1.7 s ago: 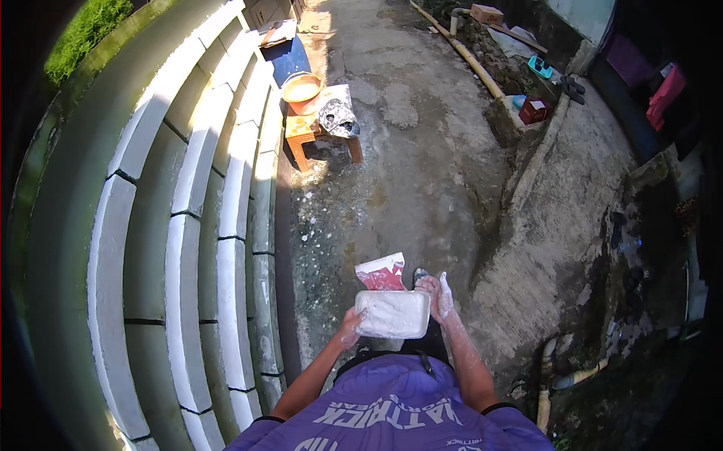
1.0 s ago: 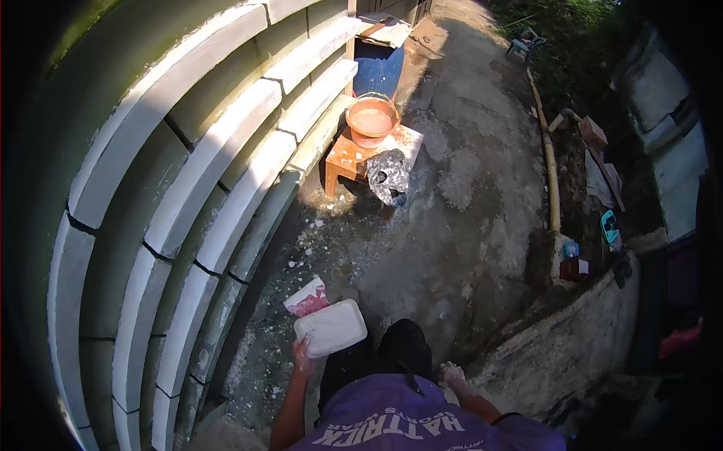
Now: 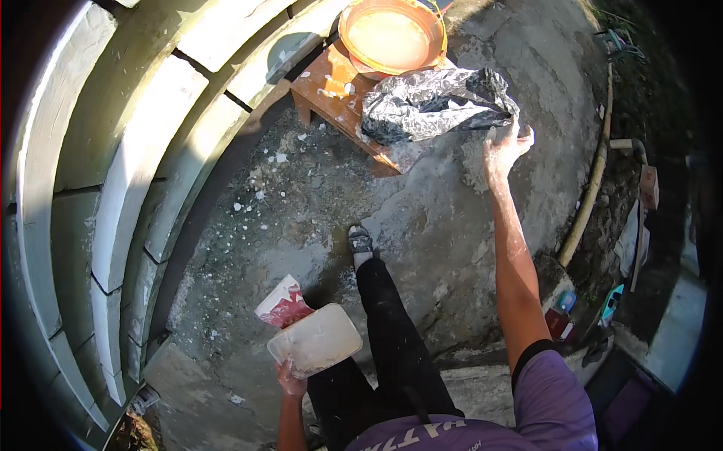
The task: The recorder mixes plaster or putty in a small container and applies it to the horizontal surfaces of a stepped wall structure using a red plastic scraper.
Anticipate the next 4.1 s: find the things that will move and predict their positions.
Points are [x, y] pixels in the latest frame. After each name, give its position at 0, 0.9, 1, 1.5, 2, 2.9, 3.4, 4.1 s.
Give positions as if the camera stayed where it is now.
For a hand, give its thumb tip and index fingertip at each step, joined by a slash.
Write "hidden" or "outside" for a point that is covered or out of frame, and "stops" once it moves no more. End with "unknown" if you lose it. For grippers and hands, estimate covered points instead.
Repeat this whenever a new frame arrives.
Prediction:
clear rectangular plaster container: [315, 341] [316, 344] [318, 343] [321, 337] [320, 336] [321, 335] [318, 336] [318, 316]
red plastic scraper: [285, 304] [287, 303] [289, 302] [293, 296] [292, 296] [293, 295] [290, 296] [288, 276]
black plastic bag dusted with plaster: [435, 105] [416, 108] [414, 111] [414, 131] [407, 139] [405, 148] [406, 153] [411, 151]
left hand: [284, 360]/[289, 342] [290, 363]/[288, 342] [290, 361]/[290, 342] [291, 354]/[297, 340] [292, 356]/[296, 341] [299, 353]/[301, 345] [288, 353]/[297, 340] [284, 337]/[293, 318]
right hand: [496, 128]/[513, 117] [397, 162]/[396, 166] [403, 154]/[400, 158] [439, 158]/[434, 151] [410, 141]/[410, 137] [396, 154]/[398, 149] [392, 156]/[396, 150] [416, 172]/[416, 164]

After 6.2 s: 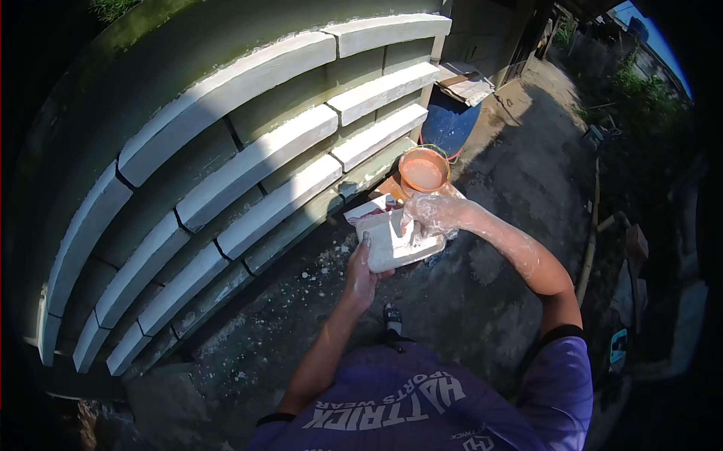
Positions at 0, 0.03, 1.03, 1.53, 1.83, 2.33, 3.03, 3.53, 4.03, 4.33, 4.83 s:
clear rectangular plaster container: [399, 239] [398, 239] [393, 239] [383, 242] [379, 242] [375, 245] [378, 245] [379, 246] [382, 246] [387, 246] [383, 251]
red plastic scraper: [372, 210] [371, 210] [362, 211] [360, 213] [355, 212] [353, 215] [356, 216] [358, 217] [361, 216] [359, 219] [363, 222]
left hand: [365, 238]/[381, 238] [364, 238]/[381, 238] [356, 242]/[374, 240] [352, 242]/[371, 242] [348, 243]/[366, 242] [345, 247]/[364, 245] [348, 248]/[365, 246] [349, 249]/[366, 246] [351, 249]/[368, 247] stops
right hand: [418, 233]/[409, 224] [415, 236]/[407, 225] [396, 232]/[381, 221] [398, 224]/[388, 209] [396, 242]/[386, 218] [382, 245]/[374, 234] [387, 245]/[381, 233] [391, 248]/[385, 238] [397, 246]/[385, 227] [426, 213]/[423, 200] [401, 239]/[400, 224]

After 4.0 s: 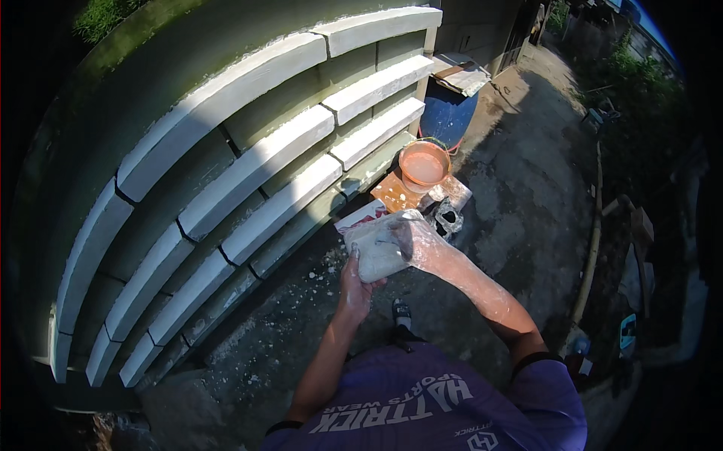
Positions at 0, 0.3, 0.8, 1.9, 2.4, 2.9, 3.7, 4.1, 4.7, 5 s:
clear rectangular plaster container: [384, 245] [389, 245] [386, 250] [362, 274] [353, 299] [355, 299] [369, 294] [364, 306] [367, 302] [366, 300]
red plastic scraper: [361, 216] [360, 219] [364, 222] [344, 244] [336, 272] [336, 273] [352, 271] [345, 281] stops
black plastic bag dusted with plaster: [445, 219] [445, 219] [445, 219] [445, 219] [440, 214] [438, 224] stops
left hand: [354, 250]/[371, 247] [353, 251]/[370, 248] [357, 253]/[374, 251] [331, 283]/[341, 274] [340, 302]/[334, 298] [338, 299]/[334, 295] [357, 294]/[348, 292] [342, 304]/[345, 303] [347, 299]/[345, 301] [347, 297]/[347, 298]
right hand: [399, 245]/[386, 226] [425, 211]/[421, 198] [402, 238]/[401, 223] [439, 280]/[439, 277] [418, 226]/[416, 225] [430, 241]/[432, 238] [427, 244]/[426, 240] [422, 247]/[420, 243] [417, 244]/[416, 238] [419, 238]/[419, 233]

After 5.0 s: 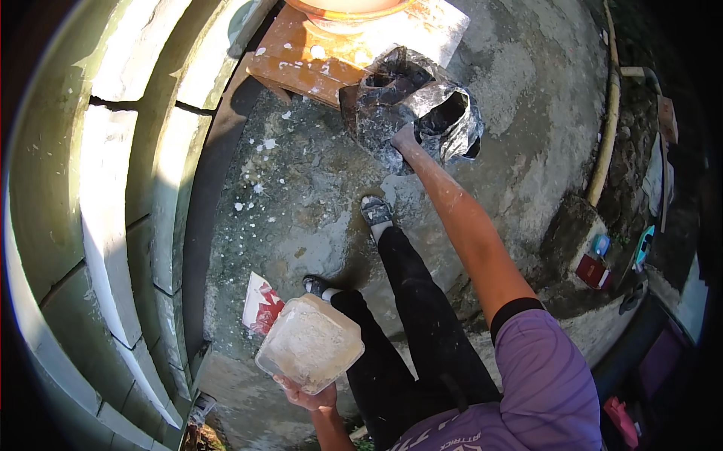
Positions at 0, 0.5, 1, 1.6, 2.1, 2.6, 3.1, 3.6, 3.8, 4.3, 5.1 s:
clear rectangular plaster container: [310, 344] [303, 348] [310, 347] [307, 354] [285, 423] outside outside outside outside outside outside
red plastic scraper: [263, 306] [258, 304] [266, 304] [266, 315] [244, 404] outside outside outside outside outside outside
black plastic bag dusted with plaster: [411, 109] [411, 115] [407, 116] [407, 117] [411, 125] stops
left hand: [275, 379]/[278, 348] [273, 381]/[271, 349] [279, 383]/[283, 345] [279, 390]/[276, 355] [250, 443]/[259, 423] outside outside outside outside outside outside
right hand: [377, 122]/[374, 110] [398, 119]/[402, 114] [384, 108]/[389, 102] [397, 117]/[405, 115] [474, 380]/[477, 373] [494, 397]/[498, 390] [490, 433]/[491, 427] outside outside outside outside

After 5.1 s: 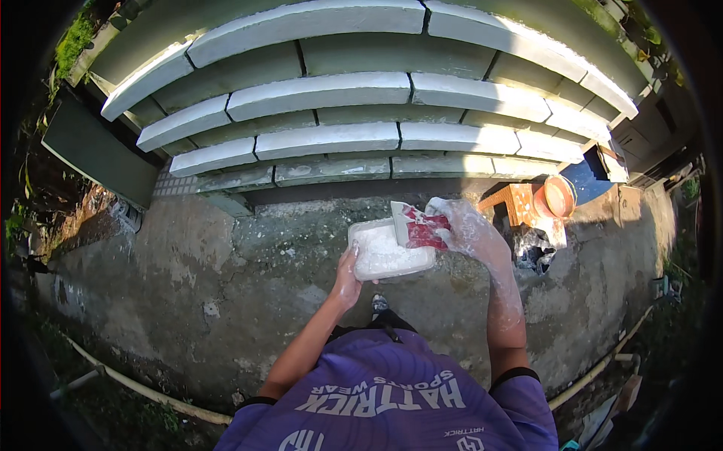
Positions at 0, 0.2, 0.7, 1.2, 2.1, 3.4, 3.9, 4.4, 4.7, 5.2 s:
clear rectangular plaster container: [391, 249] [406, 241] [417, 215] [396, 209] [375, 204] [396, 223] [403, 220] [398, 221] [399, 227] [397, 230]
red plastic scraper: [420, 227] [414, 220] [429, 203] [391, 210] [388, 192] [404, 205] [405, 214] [392, 215] [403, 213] [391, 226]
left hand: [354, 244]/[370, 242] [370, 235]/[386, 233] [390, 197]/[403, 202] [374, 183]/[389, 192] [352, 181]/[370, 189] [375, 194]/[389, 207] [375, 198]/[391, 206] [370, 202]/[385, 206] [371, 206]/[387, 209] [372, 206]/[387, 215]
right hand: [440, 226]/[435, 201] [432, 225]/[428, 204] [439, 220]/[431, 202] [407, 230]/[405, 208] [391, 212]/[395, 186] [410, 233]/[412, 206] [420, 241]/[422, 218] [407, 249]/[407, 222] [407, 243]/[408, 217] [405, 253]/[406, 226]

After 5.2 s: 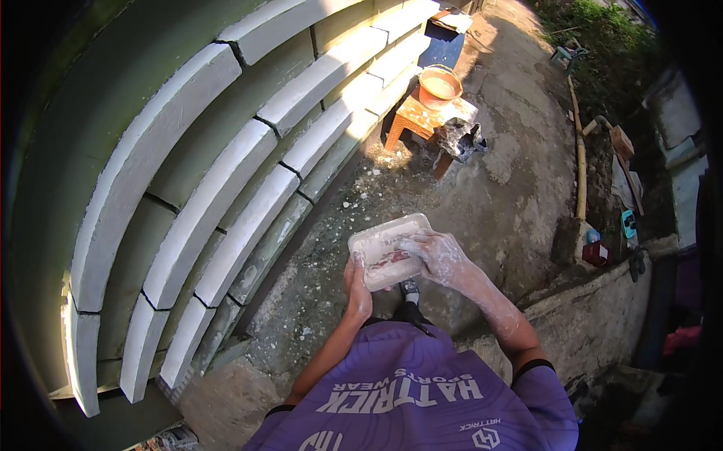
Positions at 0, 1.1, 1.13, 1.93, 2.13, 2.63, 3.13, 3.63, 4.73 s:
clear rectangular plaster container: [391, 251] [391, 258] [390, 258] [392, 259] [390, 258] [393, 263] [394, 261] [385, 256] [382, 263]
red plastic scraper: [391, 258] [383, 266] [382, 268] [386, 275] [391, 245] [391, 254] [390, 270] [385, 267] [383, 282]
left hand: [355, 257]/[369, 249] [354, 258]/[371, 253] [354, 258]/[371, 253] [354, 260]/[370, 254] [356, 261]/[372, 256] [358, 264]/[372, 258] [358, 260]/[373, 256] [349, 264]/[364, 256] [345, 272]/[364, 264]
right hand: [423, 264]/[402, 246] [417, 272]/[395, 257] [417, 273]/[396, 257] [420, 279]/[399, 265] [424, 264]/[408, 247] [415, 273]/[400, 256] [424, 275]/[405, 261] [421, 277]/[406, 260] [419, 278]/[400, 265]

